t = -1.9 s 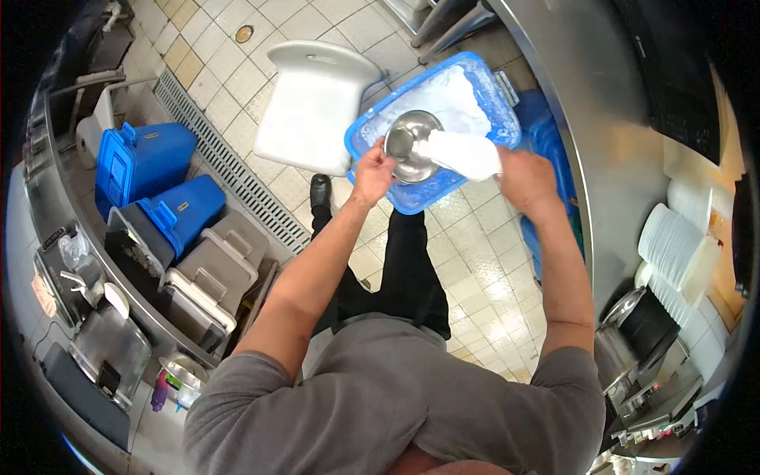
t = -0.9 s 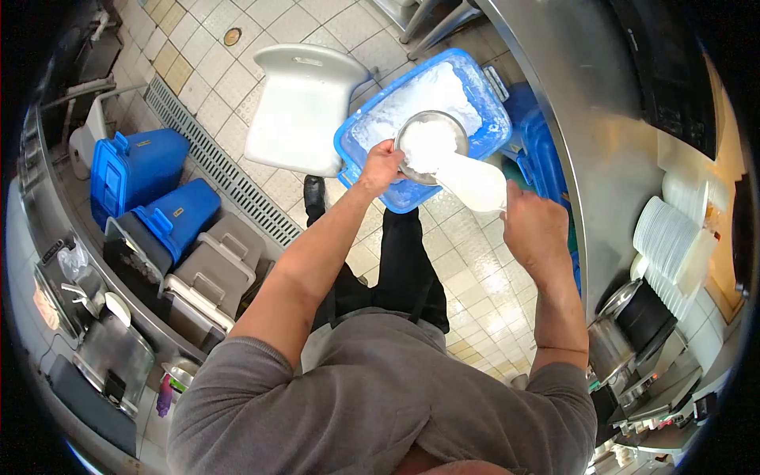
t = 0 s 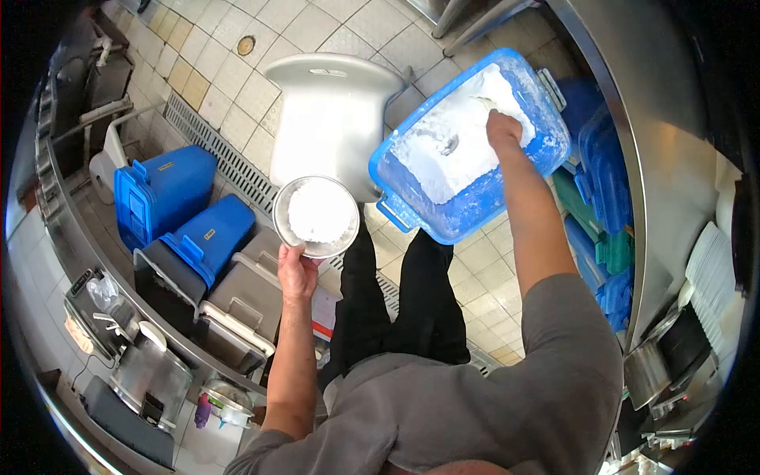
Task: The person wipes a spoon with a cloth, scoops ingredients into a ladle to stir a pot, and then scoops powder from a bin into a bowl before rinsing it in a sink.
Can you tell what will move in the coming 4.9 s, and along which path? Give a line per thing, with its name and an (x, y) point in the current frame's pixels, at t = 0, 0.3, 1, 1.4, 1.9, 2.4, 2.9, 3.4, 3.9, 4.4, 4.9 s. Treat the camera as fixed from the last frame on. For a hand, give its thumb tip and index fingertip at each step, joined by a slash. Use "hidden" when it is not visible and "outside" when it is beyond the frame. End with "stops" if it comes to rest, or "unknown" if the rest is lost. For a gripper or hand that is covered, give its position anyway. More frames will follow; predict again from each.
stainless steel bowl: (316, 216) (334, 208) (470, 188) (476, 188) (490, 185) (490, 188) (481, 180) (492, 188) (467, 181) (361, 195) (330, 206)
white plastic scoop: (482, 112) (480, 120) (514, 193) (529, 207) (529, 198) (520, 196) (530, 204) (545, 221) (571, 226) (497, 144) (497, 144)
left hand: (302, 241)/(301, 227) (314, 235)/(314, 222) (440, 201)/(445, 196) (442, 199)/(449, 191) (457, 198)/(464, 190) (457, 202)/(463, 195) (449, 194)/(456, 184) (457, 202)/(463, 194) (433, 203)/(442, 183) (341, 237)/(339, 209) (317, 253)/(310, 218)
right hand: (496, 120)/(495, 120) (504, 141)/(502, 130) (569, 245)/(568, 237) (591, 265)/(586, 261) (585, 259)/(581, 254) (580, 257)/(575, 252) (595, 278)/(589, 272) (610, 305)/(602, 296) (621, 325)/(624, 314) (615, 224)/(607, 217) (612, 226)/(608, 215)

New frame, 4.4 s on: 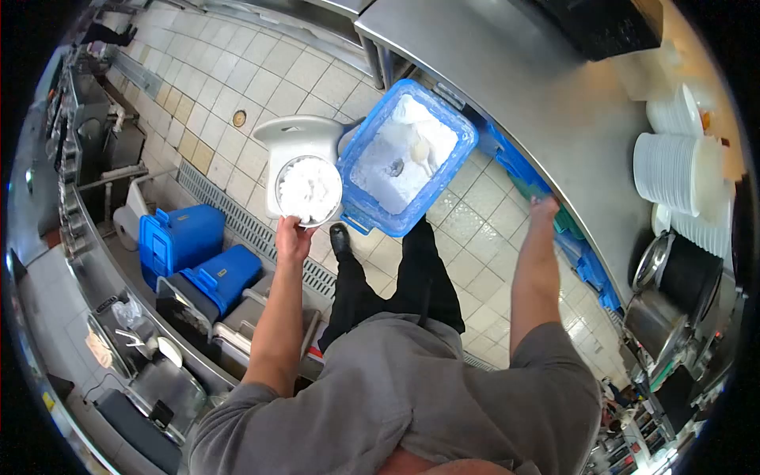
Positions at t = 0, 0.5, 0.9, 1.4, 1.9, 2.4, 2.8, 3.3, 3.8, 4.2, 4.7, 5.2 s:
stainless steel bowl: (309, 190) (289, 194) (271, 213) (237, 250) (213, 272) (216, 280) (214, 272) (245, 252) (343, 215) (477, 245) (586, 359) (614, 387)
blue plastic powder bin: (406, 158) (406, 158) (406, 158) (406, 158) (406, 158) (381, 216) (376, 219) (391, 186) (436, 121) hidden hidden hidden
blue plastic bin lid: (513, 160) (513, 160) (515, 146) (451, 156) (404, 153) (393, 160) (394, 160) (410, 130) (436, 103) (436, 103) hidden hidden
left hand: (299, 216)/(298, 201) (282, 222)/(279, 204) (267, 245)/(263, 232) (232, 276)/(229, 264) (215, 295)/(212, 283) (217, 302)/(214, 292) (215, 296)/(212, 282) (241, 277)/(238, 261) (329, 243)/(326, 221) (448, 256)/(456, 242) (578, 363)/(584, 352) (616, 385)/(617, 382)
right hand: (554, 186)/(547, 184) (560, 193)/(553, 185) (550, 174)/(542, 166) (473, 216)/(464, 210) (417, 224)/(415, 222) (389, 154)/(401, 141) (385, 153)/(395, 147) (410, 114)/(417, 109) (482, 132)/(491, 120) (513, 379)/(513, 377) (446, 396)/(443, 393) (522, 433)/(519, 430)

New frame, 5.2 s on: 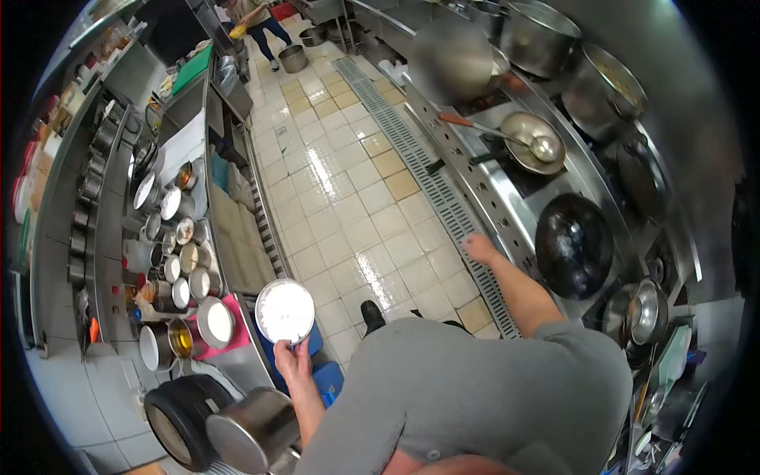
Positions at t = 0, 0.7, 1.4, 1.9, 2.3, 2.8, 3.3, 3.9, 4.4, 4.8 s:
stainless steel bowl: (285, 312) (274, 89) (319, 9) outside outside outside outside outside outside outside
left hand: (288, 337)/(283, 325) (266, 99)/(269, 99) (310, 12)/(313, 12) outside outside outside outside outside outside outside
right hand: (465, 243)/(467, 245) (396, 140)/(399, 145) (411, 16)/(412, 20) outside/(457, 2) (463, 1)/(463, 4) (440, 4)/(437, 5) (456, 6)/(451, 8) (468, 4)/(463, 5) outside (419, 24)/(417, 27)

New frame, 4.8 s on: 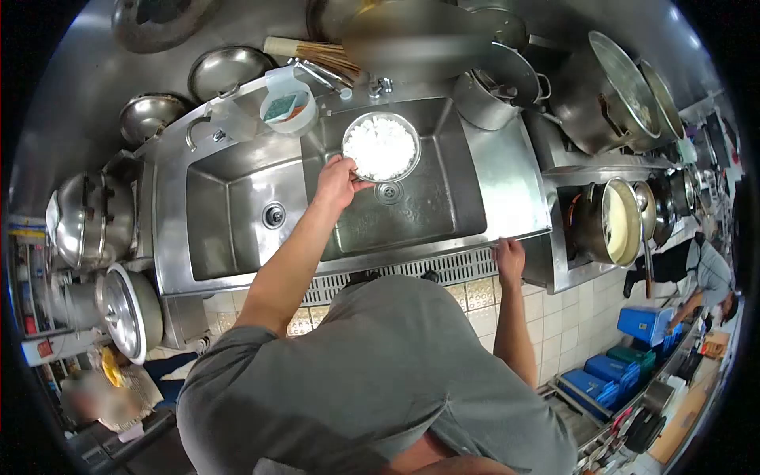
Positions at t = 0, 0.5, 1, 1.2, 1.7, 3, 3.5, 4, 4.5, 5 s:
stainless steel bowl: (381, 147) (422, 131) (422, 104) (412, 110) (396, 115) stops
left hand: (355, 160)/(355, 153) (394, 130)/(394, 125) (401, 106)/(401, 102) (390, 112)/(390, 106) (377, 122)/(381, 114) (370, 128)/(375, 119) (373, 129)/(371, 122) stops
right hand: (501, 236)/(497, 240) (515, 361)/(511, 363) (492, 367)/(492, 364) (494, 371)/(494, 370) (514, 351)/(512, 350) (506, 349)/(504, 349) stops

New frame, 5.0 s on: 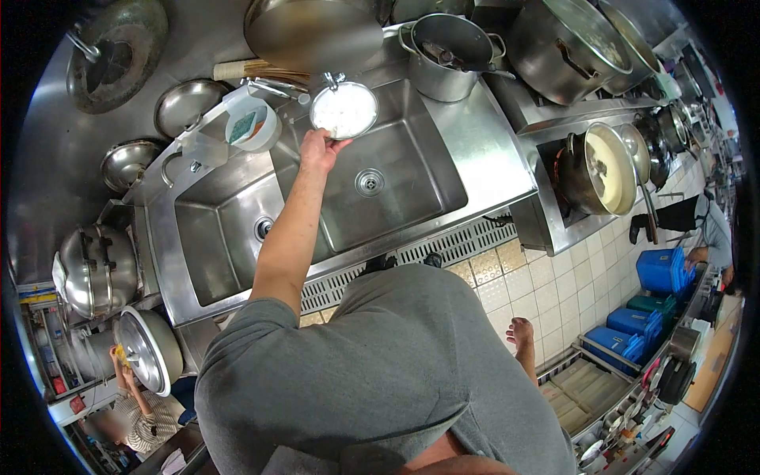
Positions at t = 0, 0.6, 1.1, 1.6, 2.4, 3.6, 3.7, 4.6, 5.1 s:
stainless steel bowl: (344, 110) (349, 126) (354, 158) (369, 161) (365, 156) (373, 148) (372, 148) (336, 121) (330, 120)
left hand: (329, 128)/(323, 124) (330, 145)/(326, 140) (335, 177)/(331, 174) (347, 178)/(346, 172) (345, 171)/(342, 170) (353, 164)/(350, 158) (353, 164)/(350, 159) (323, 138)/(320, 136) (319, 138)/(315, 136)
right hand: (513, 317)/(512, 316) (506, 262)/(508, 257) (360, 181)/(330, 157) (363, 186)/(343, 166) (365, 159)/(349, 135) (370, 132)/(365, 123) (369, 133)/(363, 120) (343, 119)/(328, 113) (331, 115)/(321, 106)

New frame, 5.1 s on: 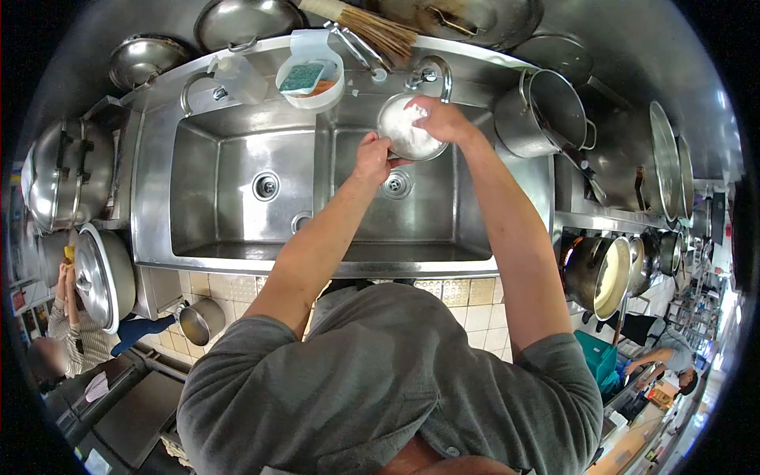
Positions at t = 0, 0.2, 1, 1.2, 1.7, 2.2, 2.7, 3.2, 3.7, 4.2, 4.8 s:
stainless steel bowl: (413, 126) (411, 125) (437, 168) (447, 179) (463, 194) (464, 191) (451, 194) (442, 187) (438, 183) (440, 174) (437, 173)
left hand: (393, 138)/(389, 133) (393, 139)/(388, 134) (413, 178)/(410, 172) (423, 187)/(420, 179) (437, 201)/(437, 192) (438, 201)/(435, 191) (425, 204)/(422, 195) (418, 197)/(419, 186) (415, 193)/(413, 181) (415, 186)/(412, 179) (414, 185)/(414, 173)
right hand: (420, 122)/(412, 104) (419, 137)/(408, 109) (444, 169)/(434, 141) (458, 175)/(449, 154) (475, 184)/(472, 164) (445, 213)/(449, 170) (434, 207)/(433, 177) (443, 184)/(439, 168) (445, 175)/(440, 157) (422, 197)/(420, 153) (437, 176)/(433, 155)

